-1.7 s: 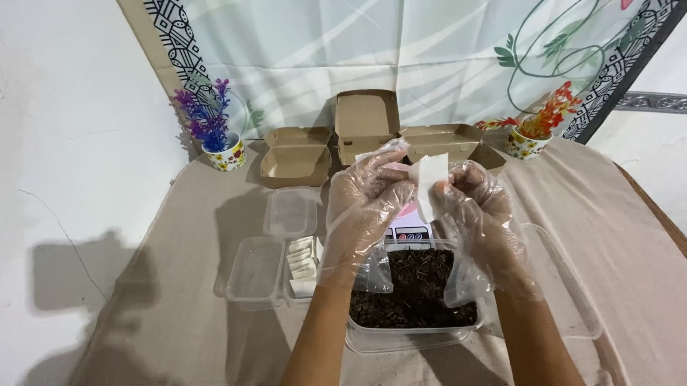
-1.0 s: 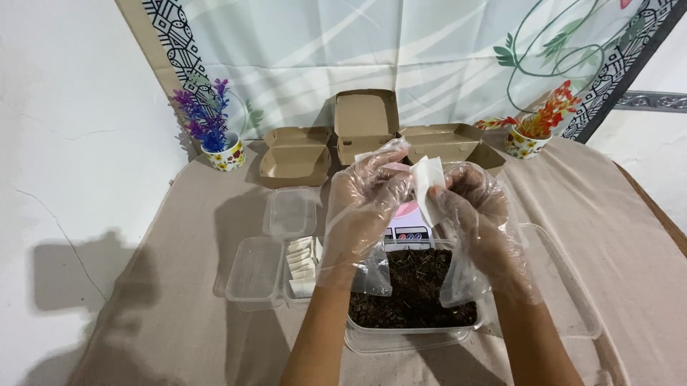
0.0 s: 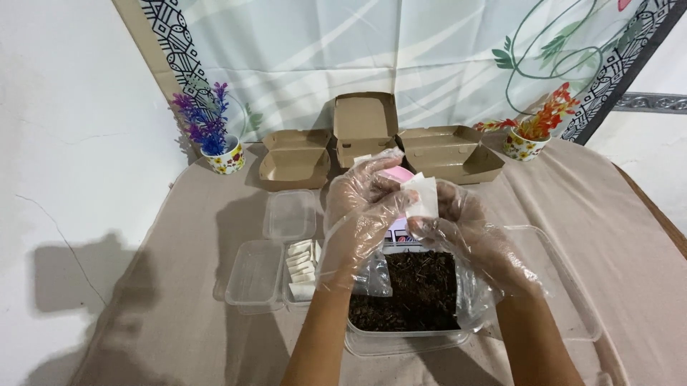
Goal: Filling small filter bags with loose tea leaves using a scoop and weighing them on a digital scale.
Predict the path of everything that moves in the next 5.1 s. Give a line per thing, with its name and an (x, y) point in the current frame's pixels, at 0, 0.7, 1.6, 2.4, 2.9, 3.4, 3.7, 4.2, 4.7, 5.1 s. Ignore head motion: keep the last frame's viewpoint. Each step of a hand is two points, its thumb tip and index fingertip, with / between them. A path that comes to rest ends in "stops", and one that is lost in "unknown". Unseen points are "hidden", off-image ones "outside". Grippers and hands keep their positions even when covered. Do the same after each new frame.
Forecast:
white paper filter bag: (422, 198) (417, 206) (411, 208) (386, 191) (391, 188) stops
left hand: (416, 198)/(400, 155) (417, 205)/(396, 162) (402, 218)/(403, 214) (382, 196)/(381, 194) (385, 194)/(386, 193) stops
right hand: (419, 220)/(411, 194) (412, 237)/(405, 234) (444, 200)/(423, 202) (361, 314)/(372, 290) (384, 275)/(392, 271) (399, 272)/(397, 275) (399, 273)/(403, 276) (407, 277)/(406, 283) (406, 270)/(410, 271) (391, 265)/(397, 275)

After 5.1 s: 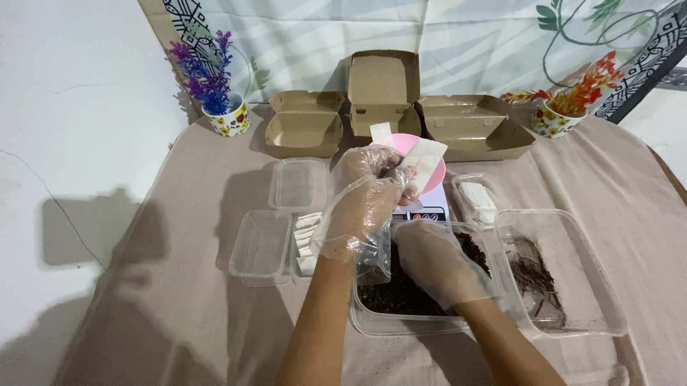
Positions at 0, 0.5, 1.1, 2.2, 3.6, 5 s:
right hand: (404, 244)/(409, 255) (411, 253)/(413, 252) (421, 261)/(417, 263) (407, 262)/(405, 266) (404, 253)/(408, 253) (402, 260)/(403, 258)

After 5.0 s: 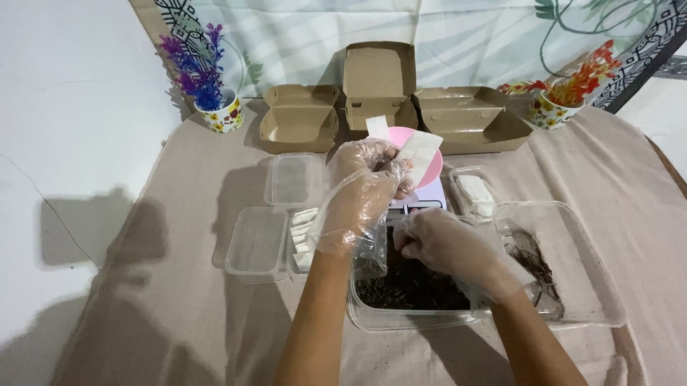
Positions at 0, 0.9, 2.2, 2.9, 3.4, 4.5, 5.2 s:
right hand: (400, 255)/(401, 253) (404, 248)/(402, 248) (559, 222)/(544, 224) (358, 262)/(372, 255) (400, 264)/(403, 262) (395, 266)/(405, 273) (393, 261)/(405, 266)

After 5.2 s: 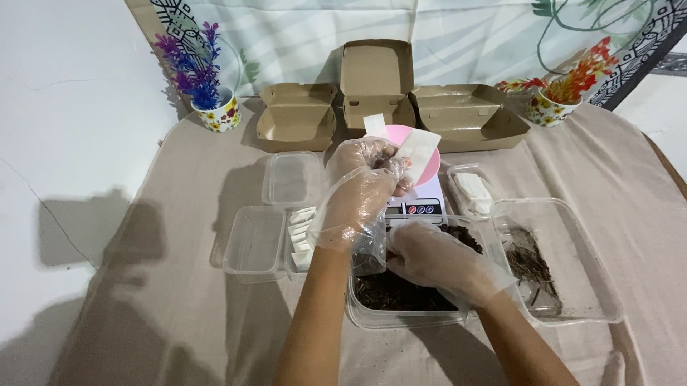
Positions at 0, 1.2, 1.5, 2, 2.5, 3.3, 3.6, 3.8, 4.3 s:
right hand: (390, 259)/(402, 264) (351, 286)/(364, 261) (368, 284)/(376, 274) (397, 256)/(407, 253) (403, 257)/(401, 252) (424, 251)/(419, 254) (393, 273)/(397, 266) (396, 263)/(400, 263) (395, 247)/(390, 245)

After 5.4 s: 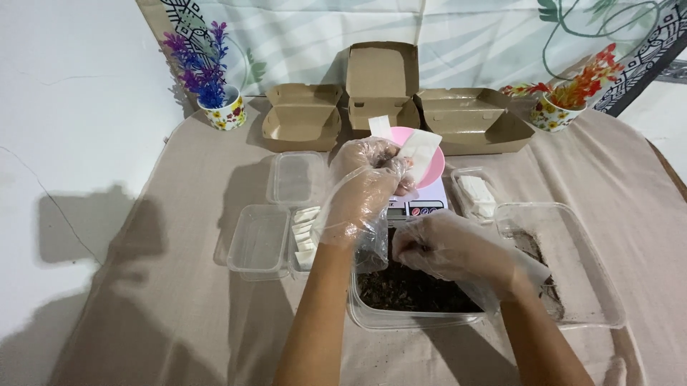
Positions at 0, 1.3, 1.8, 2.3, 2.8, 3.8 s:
right hand: (398, 254)/(401, 260) (517, 222)/(512, 225) (514, 235)/(497, 228) (368, 288)/(390, 252) (384, 259)/(409, 258) (395, 266)/(402, 266)

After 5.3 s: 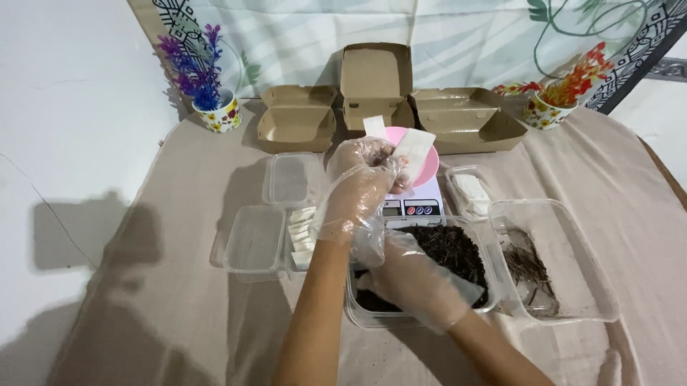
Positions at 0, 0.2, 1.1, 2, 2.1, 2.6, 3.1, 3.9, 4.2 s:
white paper filter bag: (414, 152) (412, 153) (410, 158) (406, 210) (411, 214) (419, 219) (419, 222) stops
left hand: (406, 160)/(406, 167) (404, 157)/(403, 159) (401, 168)/(402, 168) (388, 212)/(398, 216) (390, 219)/(400, 219) (392, 224)/(404, 227) (392, 226)/(411, 228) (400, 232)/(416, 224) (415, 231)/(417, 227)
right hand: (357, 285)/(366, 258) (377, 258)/(386, 262) (387, 269)/(398, 265) (462, 223)/(445, 212) (458, 225)/(441, 212) (456, 215)/(439, 213) (452, 218)/(434, 219) (444, 221)/(433, 222) (436, 217)/(442, 199)

